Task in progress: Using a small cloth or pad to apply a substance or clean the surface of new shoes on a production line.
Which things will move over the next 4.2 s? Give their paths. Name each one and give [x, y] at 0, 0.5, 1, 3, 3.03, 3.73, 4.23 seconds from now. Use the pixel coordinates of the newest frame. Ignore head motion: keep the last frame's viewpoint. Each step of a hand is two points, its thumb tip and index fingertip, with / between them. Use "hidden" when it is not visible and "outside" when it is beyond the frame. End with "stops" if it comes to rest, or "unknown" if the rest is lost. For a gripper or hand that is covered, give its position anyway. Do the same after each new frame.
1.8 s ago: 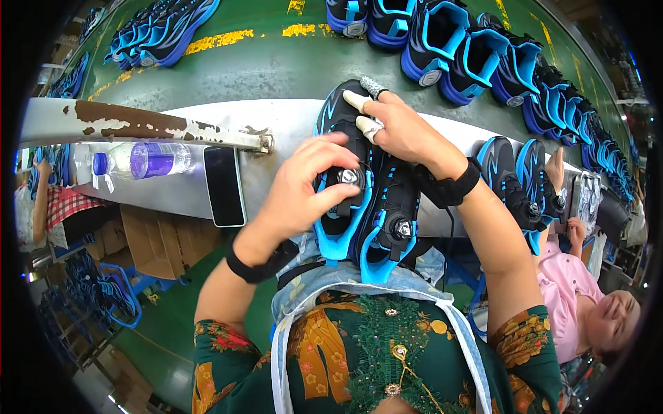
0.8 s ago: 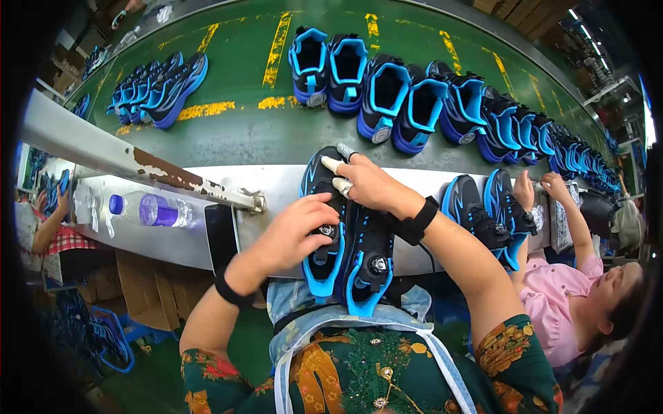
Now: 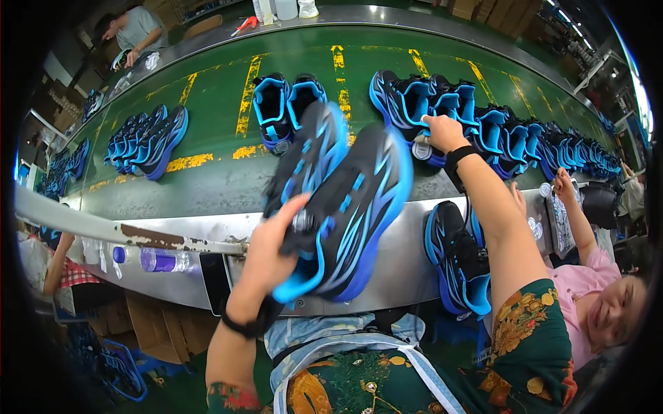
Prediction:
black and blue sneaker: [306, 171] [308, 94] [298, 107] stops
black and blue sneaker: [357, 217] [337, 113] [332, 119] stops
black and blue sneaker: [271, 112] [271, 112] [228, 115] [295, 264] [298, 266] [313, 254] [334, 296]
black and blue sneaker: [306, 98] [306, 98] [266, 104] [359, 268] [359, 268] [359, 268] [373, 264]
black and blue sneaker: [401, 107] [393, 115] [382, 124] stops
black and blue sneaker: [440, 112] [437, 124] [435, 137] stops
left hand: [302, 236]/[313, 194] [310, 98]/[311, 87] [270, 129]/[250, 121] [278, 280]/[277, 276] [276, 281]/[278, 278] [326, 300]/[315, 286] [343, 302]/[337, 286]
right hand: [423, 142]/[425, 123] [434, 150]/[423, 123] [432, 249]/[414, 223] [312, 272]/[288, 266] [320, 276]/[296, 272] [315, 276]/[307, 258] [377, 285]/[369, 267]

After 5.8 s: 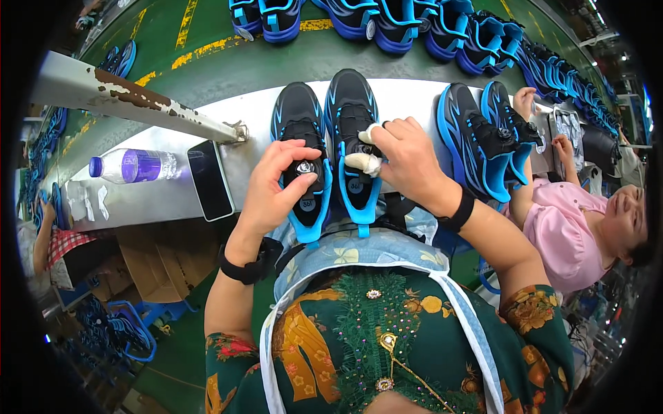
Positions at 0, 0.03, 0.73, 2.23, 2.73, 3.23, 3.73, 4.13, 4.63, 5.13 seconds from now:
black and blue sneaker: [300, 160] [302, 160] [293, 156] [284, 156] [289, 153] [268, 110] [262, 2] outside [207, 23] [207, 23]
black and blue sneaker: [354, 145] [354, 145] [350, 146] [346, 146] [344, 138] [320, 134] [301, 8] outside [245, 17] [245, 17]
black and blue sneaker: [352, 16] [352, 16] [352, 16] [352, 16] [352, 16] [352, 16] outside outside [305, 122] [305, 122]
black and blue sneaker: [395, 26] [395, 26] [395, 26] [395, 26] [395, 26] outside outside [485, 43] [365, 126] [355, 156]
left hand: [311, 180]/[315, 157] [311, 180]/[315, 158] [312, 183]/[308, 139] [305, 200]/[314, 175] [340, 215]/[302, 160] [265, 185]/[260, 143] [271, 44]/[266, 15] [252, 7]/outside [268, 153]/[268, 137] [339, 208]/[343, 205]
right hand: [360, 160]/[362, 140] [362, 157]/[363, 137] [350, 132]/[341, 111] [331, 133]/[312, 112] [363, 172]/[344, 139] [336, 37]/[327, 3] outside [449, 9]/[449, 11] [343, 225]/[315, 185] [382, 179]/[347, 169]

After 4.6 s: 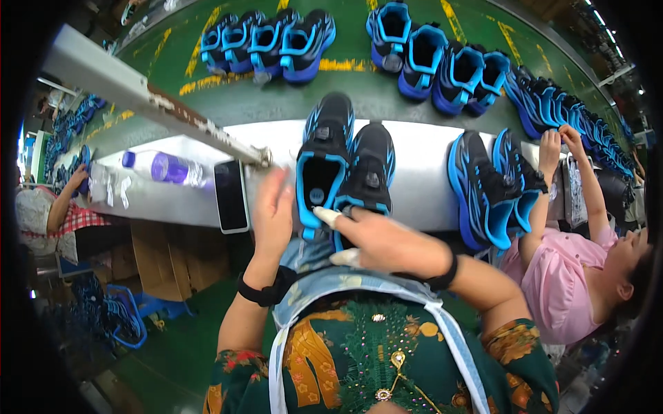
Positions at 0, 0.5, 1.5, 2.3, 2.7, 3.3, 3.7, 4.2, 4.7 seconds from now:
black and blue sneaker: [324, 160] [324, 160] [314, 172] [316, 163] [324, 169] [328, 172] [323, 170] [311, 170] [311, 170]
black and blue sneaker: [368, 176] [359, 202] [354, 213] [354, 213] [364, 204] [372, 204] [369, 201] [357, 200] [360, 199]
left hand: [283, 189]/[285, 175] [341, 247]/[345, 245] [288, 183]/[289, 188] [314, 221]/[318, 213] [334, 183]/[332, 166] [326, 180]/[338, 159] [317, 181]/[328, 164] [312, 207]/[318, 201] [351, 227]/[359, 230]
right hand: [342, 263]/[320, 224] [384, 225]/[352, 212] [332, 178]/[293, 156] [362, 172]/[351, 151] [370, 228]/[376, 208] [370, 228]/[380, 212] [363, 224]/[369, 208] [354, 225]/[356, 200] [359, 220]/[368, 202]

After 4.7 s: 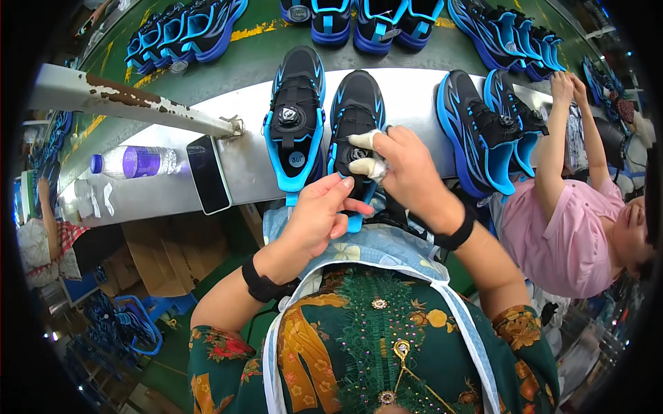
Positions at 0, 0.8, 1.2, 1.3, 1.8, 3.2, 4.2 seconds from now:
black and blue sneaker: [295, 122] [295, 122] [295, 122] [295, 122] [300, 121] [303, 130] [304, 133]
black and blue sneaker: [355, 145] [359, 146] [355, 144] [344, 153] stops
left hand: [349, 178]/[358, 181] [356, 178]/[365, 182] [357, 189]/[366, 196] [334, 178]/[338, 172] [309, 135]/[305, 95] [302, 147]/[303, 121] [309, 148]/[296, 116]
right hand: [357, 170]/[365, 148] [360, 164]/[369, 143] [360, 162]/[371, 142] [362, 146]/[365, 119] [314, 107]/[301, 74] [311, 96]/[298, 70] [310, 98]/[301, 73]

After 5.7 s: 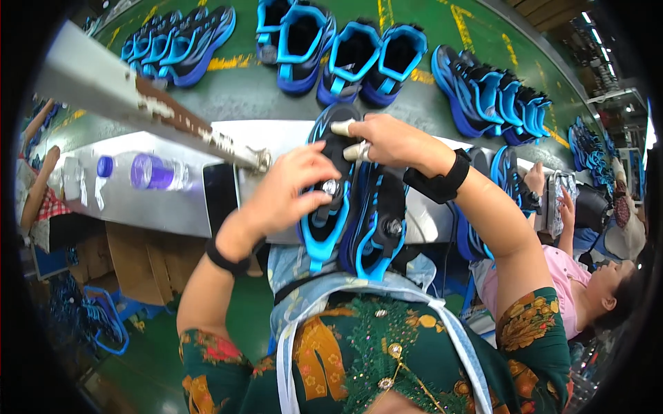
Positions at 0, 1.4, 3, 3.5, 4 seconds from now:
black and blue sneaker: [330, 186] [323, 43] stops
black and blue sneaker: [272, 29] [257, 18] [318, 161] [318, 161] [325, 148]
black and blue sneaker: [305, 48] [293, 55] [357, 201] [360, 203] [357, 209]
left hand: [327, 197]/[334, 176] [258, 48]/[253, 48] [343, 226]/[350, 234] [370, 273]/[372, 251] [321, 212]/[323, 194]
right hand: [352, 151]/[342, 121] [468, 176]/[451, 153] [360, 217]/[348, 193] [390, 294]/[358, 266] [357, 244]/[354, 206]

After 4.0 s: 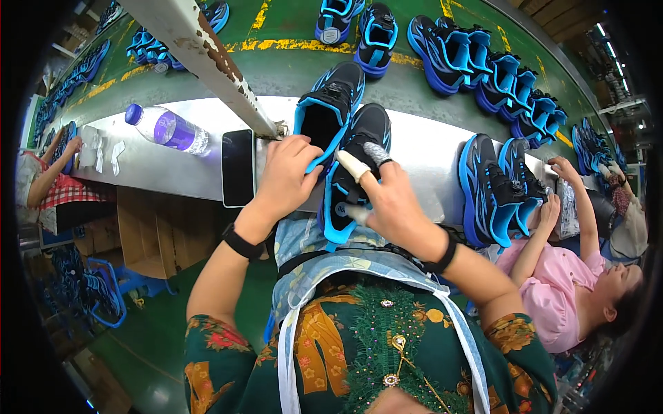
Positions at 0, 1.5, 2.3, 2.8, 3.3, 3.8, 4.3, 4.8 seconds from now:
black and blue sneaker: [327, 114] [331, 163] [345, 178] stops
black and blue sneaker: [355, 171] [415, 169] [417, 184] [419, 179] stops
left hand: [322, 175]/[324, 155] [345, 238]/[337, 214] [354, 191]/[357, 175] [348, 195]/[355, 170] [345, 191]/[353, 168] [344, 189]/[350, 168] stops
right hand: [355, 209]/[352, 166] [413, 221]/[403, 186] [421, 200]/[416, 181] [425, 195]/[432, 178] [422, 194]/[434, 179] [414, 200]/[424, 178] [422, 192]/[431, 178] [419, 199]/[427, 184]

